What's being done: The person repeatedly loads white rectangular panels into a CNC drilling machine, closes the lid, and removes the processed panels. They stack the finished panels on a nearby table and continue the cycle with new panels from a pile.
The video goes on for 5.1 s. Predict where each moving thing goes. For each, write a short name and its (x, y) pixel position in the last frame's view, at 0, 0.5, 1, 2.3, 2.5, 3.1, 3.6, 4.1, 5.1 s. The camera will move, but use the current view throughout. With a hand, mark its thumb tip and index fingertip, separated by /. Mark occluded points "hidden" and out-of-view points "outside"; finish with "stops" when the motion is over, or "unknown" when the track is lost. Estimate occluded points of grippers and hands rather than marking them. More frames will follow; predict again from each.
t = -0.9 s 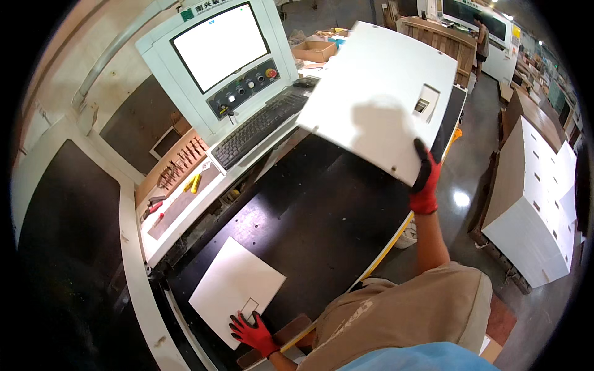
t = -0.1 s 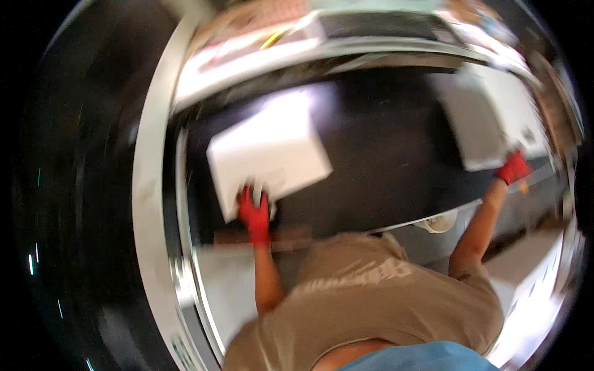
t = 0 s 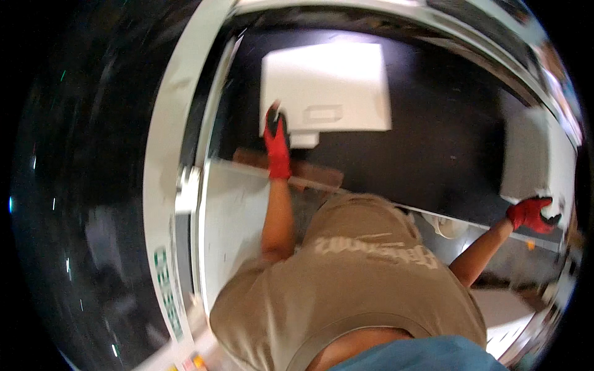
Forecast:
white panel with cut-out slot: (560, 162) (558, 179) stops
white panel with rectangular groove: (325, 88) (358, 115) (352, 121) (354, 101) (344, 90) (317, 79) (324, 65) (294, 106) (271, 46)
plain white panel: hidden hidden hidden (268, 332) (268, 332) (268, 328) (236, 314) (273, 159) hidden
small white offcut block: (303, 140) (309, 167) (417, 202) hidden hidden hidden hidden hidden hidden
left hand: (282, 120)/(278, 108) (298, 163)/(295, 146) (323, 159)/(313, 140) (269, 171)/(242, 175) (256, 251)/(239, 271) (280, 303)/(271, 310) (264, 322)/(255, 319) (297, 163)/(286, 158) (266, 77)/(241, 76)
right hand: (545, 195)/(551, 204) (317, 192)/(308, 177) (409, 218)/(423, 209) (415, 127)/(422, 111) (409, 107)/(419, 94) (392, 86)/(410, 80) (386, 72)/(395, 58) (337, 143)/(336, 126) (296, 83)/(298, 57)

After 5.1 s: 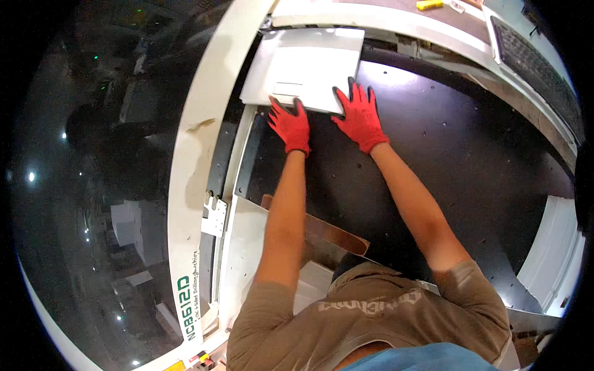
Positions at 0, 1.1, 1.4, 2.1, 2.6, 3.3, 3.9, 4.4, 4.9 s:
white panel with rectangular groove: (304, 69) (287, 64) (285, 67) (292, 59) (291, 65) (285, 65) (285, 63) hidden hidden
left hand: (299, 104)/(269, 101) (278, 90)/(248, 97) (292, 91)/(268, 100) (299, 74)/(278, 85) (297, 81)/(277, 89) (302, 84)/(275, 92) (364, 179)/(342, 150) (353, 214)/(334, 198) (367, 233)/(343, 217)
right hand: (334, 119)/(337, 86) (302, 109)/(311, 73) (304, 106)/(325, 71) (329, 81)/(350, 63) (322, 92)/(342, 61) (319, 95)/(337, 67) (315, 102)/(329, 77) (363, 202)/(366, 175) (370, 215)/(370, 188)

